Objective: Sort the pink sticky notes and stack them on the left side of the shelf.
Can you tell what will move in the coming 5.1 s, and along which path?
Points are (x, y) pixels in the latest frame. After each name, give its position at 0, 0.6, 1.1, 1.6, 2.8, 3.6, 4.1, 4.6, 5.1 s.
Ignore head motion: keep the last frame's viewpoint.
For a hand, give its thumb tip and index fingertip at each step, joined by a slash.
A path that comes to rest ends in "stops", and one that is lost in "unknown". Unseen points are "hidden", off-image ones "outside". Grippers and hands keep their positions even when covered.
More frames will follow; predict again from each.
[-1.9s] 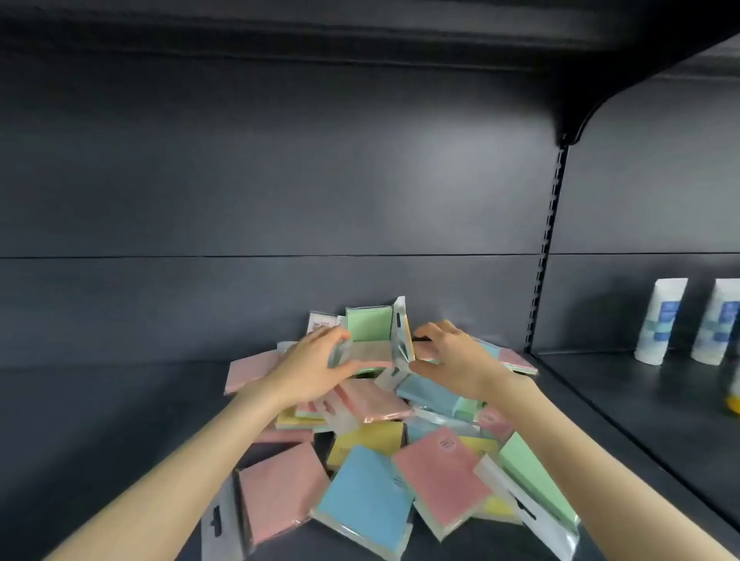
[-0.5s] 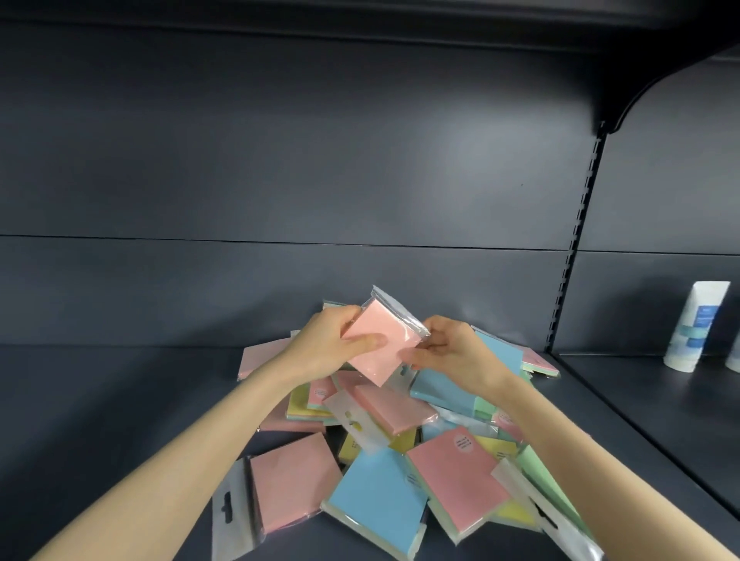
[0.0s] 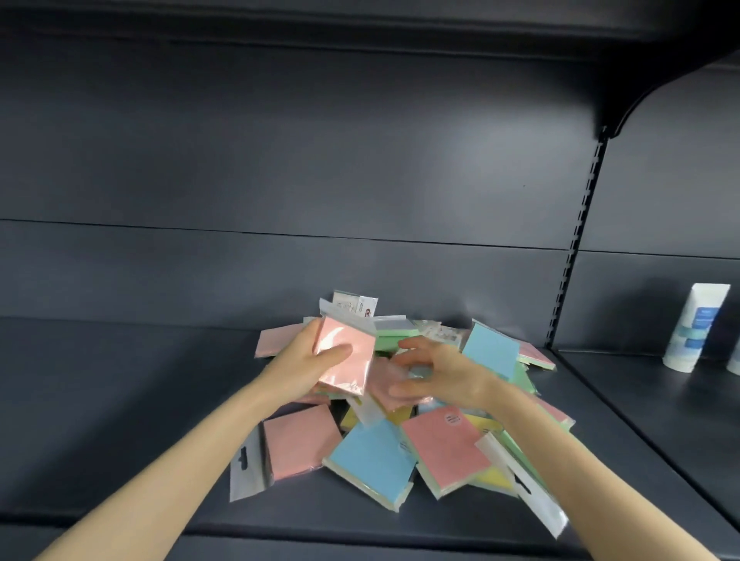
light pink sticky note pack: (345, 350) (323, 370) (273, 334) (30, 348) outside outside outside outside outside
light pink sticky note pack: (387, 385) (389, 380) (364, 310) (104, 321) outside outside outside stops
left hand: (350, 343)/(352, 326) (327, 361)/(327, 338) (264, 329)/(259, 312) outside outside outside outside outside (81, 368)/(122, 325)
right hand: (389, 390)/(391, 348) (380, 393)/(376, 349) (369, 304)/(388, 303) (132, 301)/(148, 290) outside outside outside (6, 305)/(47, 268) (154, 400)/(201, 351)

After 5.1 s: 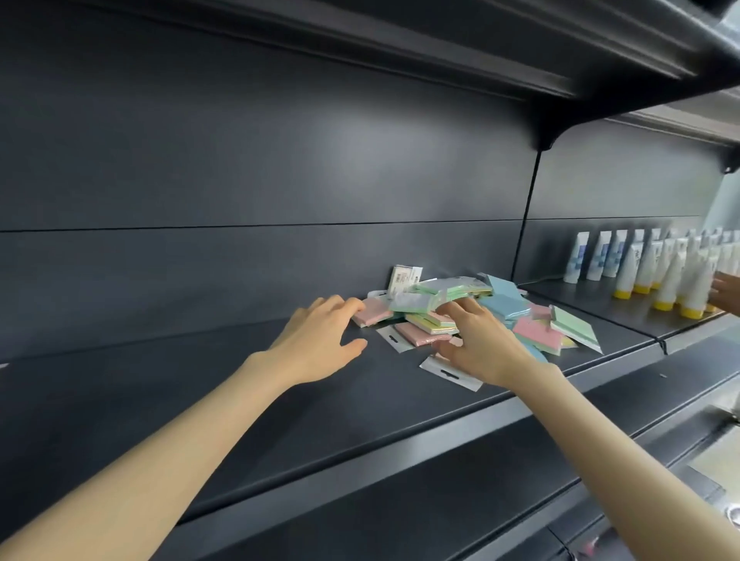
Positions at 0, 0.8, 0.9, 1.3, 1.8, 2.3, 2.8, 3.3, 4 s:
light pink sticky note pack: (414, 334) (420, 336) (419, 340) (411, 341) (373, 335) (190, 412) outside outside outside
light pink sticky note pack: (458, 365) (458, 363) (456, 366) (460, 358) (449, 324) (306, 363) (9, 428) outside outside
left hand: (367, 332)/(367, 299) (433, 328)/(415, 314) (430, 331)/(409, 317) (443, 345)/(414, 341) (392, 326)/(377, 306) (202, 395)/(177, 374) outside outside outside
right hand: (432, 338)/(433, 304) (460, 356)/(452, 335) (458, 359)/(451, 338) (461, 356)/(455, 328) (437, 327)/(438, 290) (286, 354)/(300, 302) (12, 409)/(58, 334) outside outside

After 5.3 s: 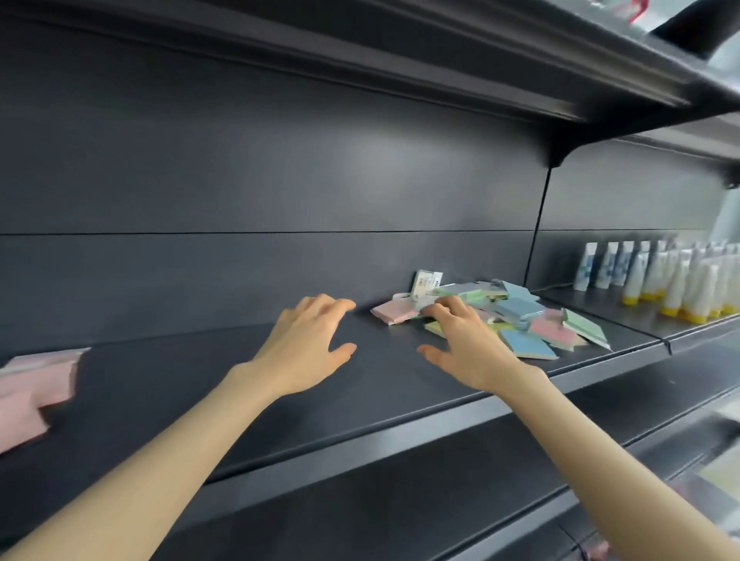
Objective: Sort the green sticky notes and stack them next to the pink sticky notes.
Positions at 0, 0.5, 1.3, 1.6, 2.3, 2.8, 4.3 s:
green sticky note pack: (448, 304) (448, 304) (453, 301) (447, 300) (448, 287) (450, 272) (351, 316)
green sticky note pack: (470, 291) (470, 291) (470, 292) (461, 291) (461, 280) (461, 271) (383, 311)
left hand: (359, 334)/(357, 294) (458, 311)/(455, 283) (466, 309)/(455, 286) (465, 307)/(448, 289) (463, 291)/(442, 280) (450, 262)/(446, 283) (341, 317)/(338, 305)
right hand: (417, 341)/(420, 304) (506, 324)/(504, 294) (476, 293)/(476, 279) (467, 289)/(470, 284) (468, 288)/(463, 258) (470, 270)/(472, 256) (383, 304)/(369, 304)

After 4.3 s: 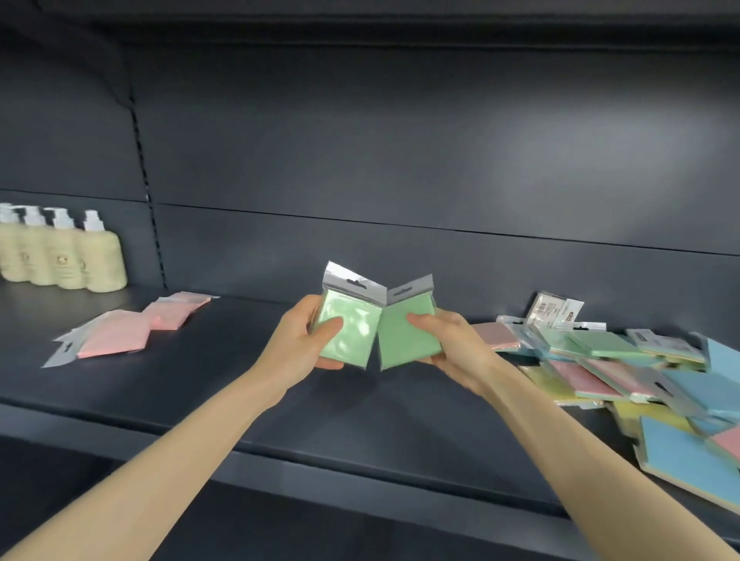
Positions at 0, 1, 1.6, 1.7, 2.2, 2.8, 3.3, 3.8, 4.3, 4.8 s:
green sticky note pack: (348, 320) (256, 305) (243, 313) (242, 314) stops
green sticky note pack: (407, 326) (286, 289) (266, 302) (266, 306) (268, 312) stops
green sticky note pack: (604, 344) (604, 344) (604, 344) (604, 344) (604, 344) (604, 344) (604, 344) (594, 342) (585, 344) (608, 322)
green-topped sticky note pad: (562, 340) (562, 340) (562, 340) (562, 340) (562, 340) (562, 340) (562, 340) (554, 338) (543, 342) (553, 321)
left hand: (338, 319)/(343, 305) (247, 293)/(250, 282) (235, 293)/(242, 288) (232, 295)/(241, 289) (258, 272)/(267, 253) (428, 323)/(435, 287) (551, 351)/(552, 321) (564, 336)/(557, 316) (572, 346)/(541, 331) (575, 330)/(566, 294)
right hand: (407, 318)/(394, 313) (296, 286)/(304, 271) (272, 297)/(282, 283) (271, 299)/(280, 287) (306, 267)/(316, 248) (494, 340)/(501, 308) (615, 369)/(616, 337) (607, 345)/(611, 323) (591, 341)/(590, 325) (607, 331)/(613, 298)

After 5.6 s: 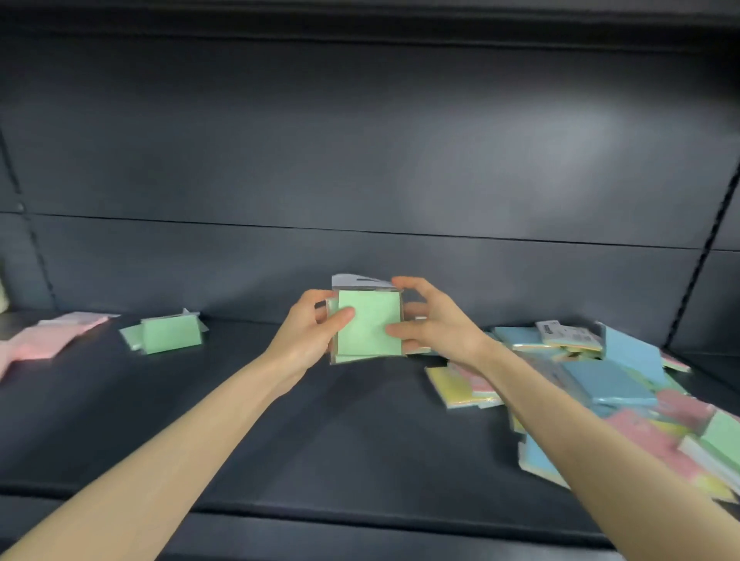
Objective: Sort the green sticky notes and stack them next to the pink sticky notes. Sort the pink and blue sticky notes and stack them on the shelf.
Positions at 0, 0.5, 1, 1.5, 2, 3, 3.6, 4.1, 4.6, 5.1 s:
green sticky note pack: (368, 319) (180, 322) (148, 326) (129, 354) (98, 377) (98, 367) stops
green-topped sticky note pad: (350, 356) (217, 355) (218, 328) (225, 322) (222, 329) (305, 337) stops
light pink sticky note pack: (388, 335) (388, 335) (388, 335) (388, 335) (388, 335) (388, 335) (388, 335) (404, 340) (413, 329) (415, 285)
dark pink sticky note pad: hidden hidden hidden hidden hidden hidden hidden (412, 365) (414, 364) (432, 325)
left hand: (350, 309)/(342, 295) (141, 309)/(148, 306) (105, 308)/(120, 283) (114, 322)/(126, 307) (143, 330)/(157, 318) (286, 331)/(285, 322) (359, 330)/(363, 318) (409, 344)/(387, 339) (427, 342)/(401, 318) (429, 291)/(403, 282)
right hand: (386, 328)/(388, 284) (207, 347)/(217, 326) (221, 326)/(230, 298) (226, 317)/(235, 292) (229, 326)/(238, 304) (315, 329)/(319, 313) (409, 326)/(415, 311) (450, 345)/(458, 324) (454, 347)/(464, 342) (444, 320)/(443, 301)

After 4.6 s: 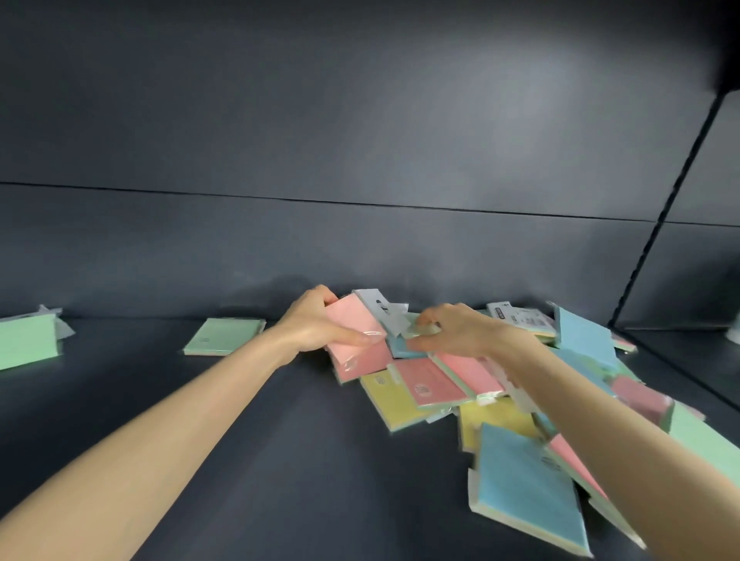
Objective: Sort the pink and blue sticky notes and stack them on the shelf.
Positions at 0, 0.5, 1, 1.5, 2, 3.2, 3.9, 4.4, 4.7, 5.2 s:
light pink sticky note pack: (357, 323) (357, 270) (343, 278) (240, 320) (190, 307) outside outside hidden hidden hidden
dark pink sticky note pad: (361, 360) (381, 314) (402, 298) (326, 340) (312, 341) (319, 337) stops
left hand: (374, 339)/(343, 308) (375, 277)/(342, 265) (329, 273)/(326, 269) (238, 312)/(237, 266) (215, 301)/(218, 263) outside outside outside outside (131, 442)/(177, 356)
right hand: (407, 341)/(418, 332) (394, 313)/(393, 288) (414, 303)/(418, 275) (339, 342)/(335, 314) (325, 336)/(327, 334) outside outside outside outside (295, 459)/(324, 383)

